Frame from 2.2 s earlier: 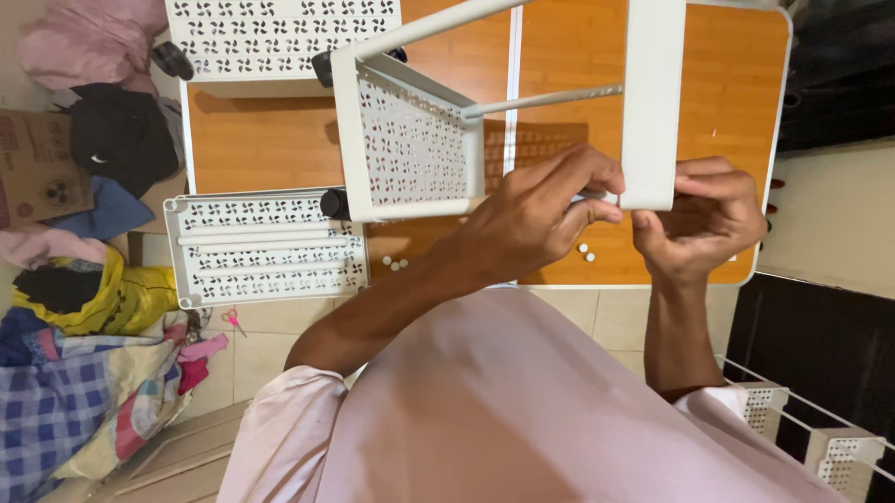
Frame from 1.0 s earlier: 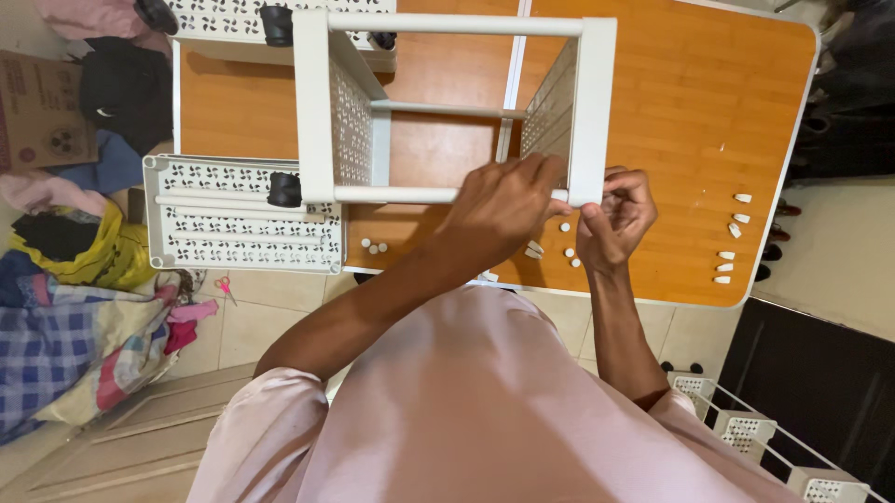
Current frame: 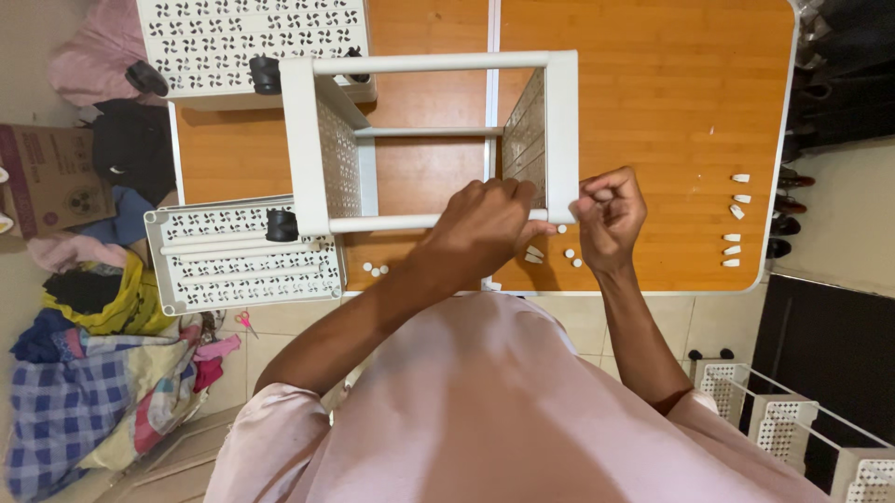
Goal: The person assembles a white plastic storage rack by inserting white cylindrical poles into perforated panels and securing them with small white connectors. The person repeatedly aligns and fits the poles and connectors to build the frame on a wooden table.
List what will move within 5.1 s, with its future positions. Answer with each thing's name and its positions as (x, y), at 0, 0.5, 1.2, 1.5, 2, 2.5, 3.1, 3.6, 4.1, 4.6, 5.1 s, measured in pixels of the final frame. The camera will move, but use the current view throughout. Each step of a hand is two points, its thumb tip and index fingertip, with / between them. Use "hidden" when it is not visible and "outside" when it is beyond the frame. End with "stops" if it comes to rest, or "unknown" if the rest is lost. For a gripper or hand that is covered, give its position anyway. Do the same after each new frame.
white two-tier wheeled rack frame: (431, 142) (437, 148) (447, 147) (448, 145) (443, 148) (442, 153) (437, 158) (440, 149) (438, 145) (450, 151) (450, 151)
left hand: (554, 232)/(517, 206) (537, 113)/(532, 64) (553, 82)/(552, 75) (553, 86)/(560, 73) (551, 85)/(555, 75) (525, 97)/(549, 89) (532, 115)/(553, 97) (548, 104)/(556, 93) (548, 110)/(559, 74) (542, 147)/(551, 101) (527, 186)/(524, 134)
right hand: (584, 197)/(593, 190) (582, 111)/(604, 78) (578, 82)/(586, 57) (578, 83)/(587, 58) (577, 85)/(585, 59) (571, 95)/(582, 67) (566, 114)/(576, 86) (568, 104)/(576, 78) (568, 112)/(586, 75) (567, 122)/(593, 81) (598, 138)/(619, 100)

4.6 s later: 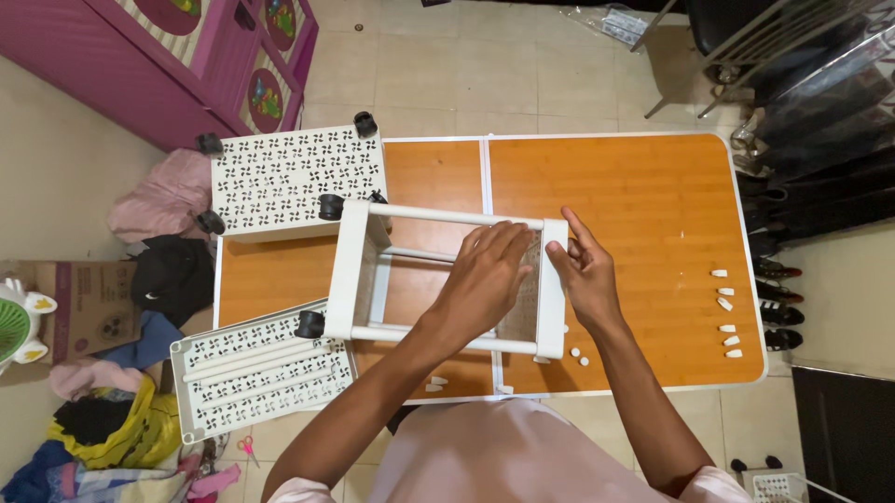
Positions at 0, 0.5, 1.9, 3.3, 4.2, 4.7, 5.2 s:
white two-tier wheeled rack frame: (447, 277) (447, 277) (440, 278) (446, 273) (459, 276) (490, 262) (504, 255)
left hand: (527, 270)/(529, 234) (517, 304)/(509, 262) (491, 339)/(491, 336) (511, 373)/(517, 359) (529, 385)/(531, 365) (544, 379)/(558, 366) (564, 360)/(588, 340)
right hand: (548, 245)/(566, 211) (576, 257)/(589, 225) (513, 351)/(512, 347) (526, 346)/(532, 350) (544, 348)/(551, 354) (565, 340)/(567, 344) (579, 318)/(576, 319)

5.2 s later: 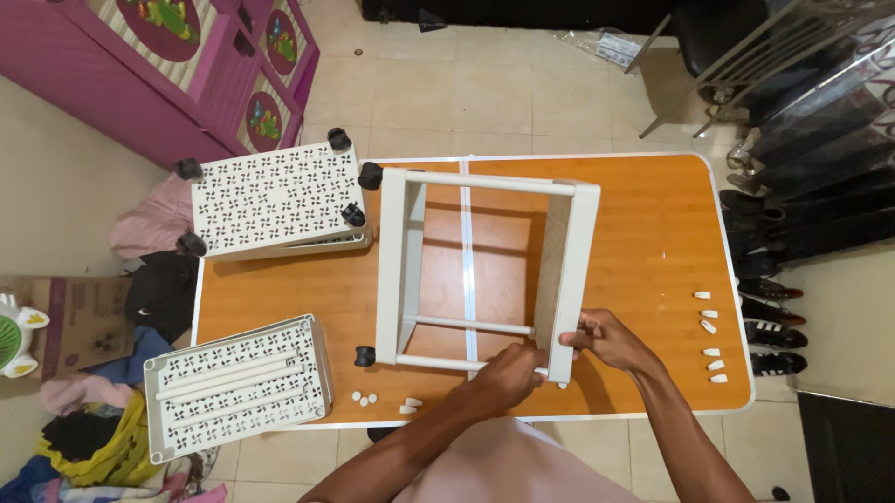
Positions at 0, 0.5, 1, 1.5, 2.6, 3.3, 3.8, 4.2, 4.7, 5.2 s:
white two-tier wheeled rack frame: (482, 274) (482, 263) (479, 251) (475, 252) (481, 253) (472, 236) (470, 234) (476, 232) (482, 244) (479, 266)
left hand: (540, 381)/(565, 360) (546, 366)/(559, 347) (548, 346)/(552, 341) (546, 349)/(543, 339) (550, 355)/(546, 348) (547, 331)/(540, 324) (545, 328)/(543, 321) (550, 330)/(547, 322) (572, 316)/(560, 313) (587, 287)/(568, 288)
right hand: (560, 337)/(557, 337) (560, 316)/(554, 317) (558, 297)/(555, 300) (562, 303)/(568, 292) (562, 362)/(563, 339) (561, 331)/(565, 318) (558, 330)/(568, 321) (564, 335)/(568, 315) (586, 323)/(590, 304) (605, 295)/(609, 279)

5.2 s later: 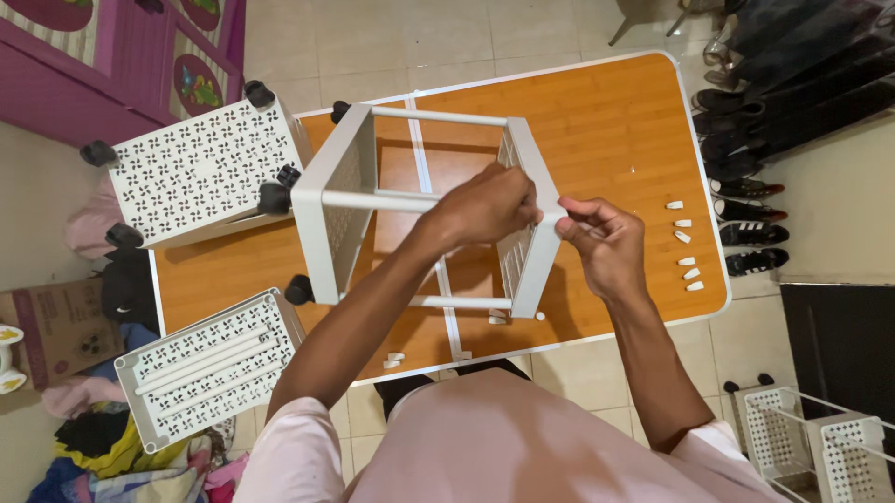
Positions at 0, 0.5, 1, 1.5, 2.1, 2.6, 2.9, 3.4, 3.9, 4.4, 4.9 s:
left hand: (536, 216)/(517, 220) (548, 198)/(533, 182) (534, 200)/(539, 182) (525, 175)/(538, 165) (525, 166)/(541, 156) (527, 165)/(540, 152) (519, 167)/(537, 151) (523, 194)/(536, 151) (509, 280)/(495, 243) (502, 291)/(502, 276) (508, 283)/(503, 266)
right hand: (560, 222)/(562, 206) (579, 191)/(577, 180) (572, 188)/(570, 180) (578, 170)/(572, 167) (559, 157)/(556, 157) (553, 151)/(549, 154) (551, 152)/(548, 155) (551, 203)/(562, 170) (533, 266)/(556, 230) (522, 293)/(536, 252) (533, 279)/(534, 242)

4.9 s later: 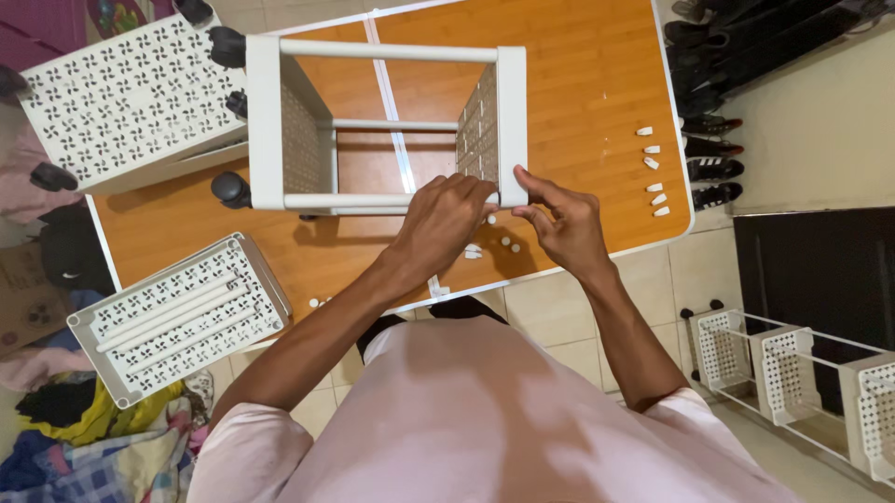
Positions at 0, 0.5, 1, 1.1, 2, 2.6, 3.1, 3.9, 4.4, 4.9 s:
white two-tier wheeled rack frame: (387, 126) (390, 132) (384, 130) (387, 130) (395, 122) (401, 118) (398, 121) (409, 119) (422, 112) (461, 109)
left hand: (494, 212)/(488, 194) (497, 213)/(480, 193) (483, 211)/(482, 198) (482, 212)/(482, 198) (490, 230)/(479, 203) (465, 216)/(459, 190) (452, 208)/(446, 193) (463, 207)/(455, 189) (434, 199)/(429, 178) (388, 209)/(382, 191)
right hand: (519, 208)/(520, 166) (516, 207)/(517, 168) (511, 208)/(513, 171) (511, 209)/(513, 171) (515, 211)/(519, 180) (518, 214)/(539, 168) (516, 206)/(518, 185) (538, 196)/(539, 170) (523, 180)/(531, 144) (443, 201)/(424, 166)

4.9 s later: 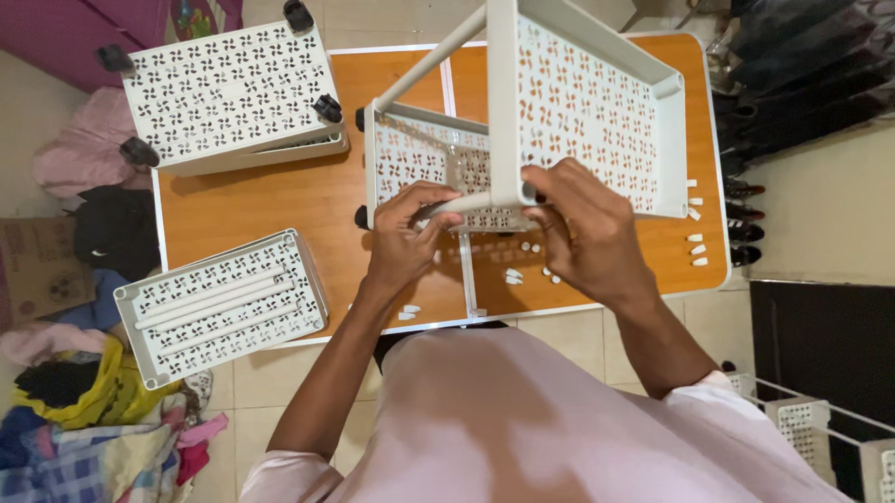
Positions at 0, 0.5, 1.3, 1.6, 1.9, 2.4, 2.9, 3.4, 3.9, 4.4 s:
white two-tier wheeled rack frame: (524, 133) (524, 136) (502, 152) stops
white cylindrical pole: hidden hidden hidden hidden hidden (135, 318) (135, 318) (180, 311) stops
left hand: (458, 214)/(455, 196) (418, 229)/(418, 208) (368, 251)/(369, 226) (366, 256)/(354, 214) (341, 253)/(293, 195) (226, 284)/(172, 238) (176, 323)/(160, 301) (184, 328)/(189, 315) (182, 319)/(189, 308) (181, 317)/(187, 305)
right hand: (529, 208)/(525, 171) (459, 223)/(443, 194) (381, 251)/(360, 227) (364, 258)/(362, 221) (348, 233)/(348, 173) (234, 276)/(214, 223) (232, 293)/(215, 266) (281, 283)/(261, 281) (271, 285)/(263, 278) (291, 290)/(265, 277)

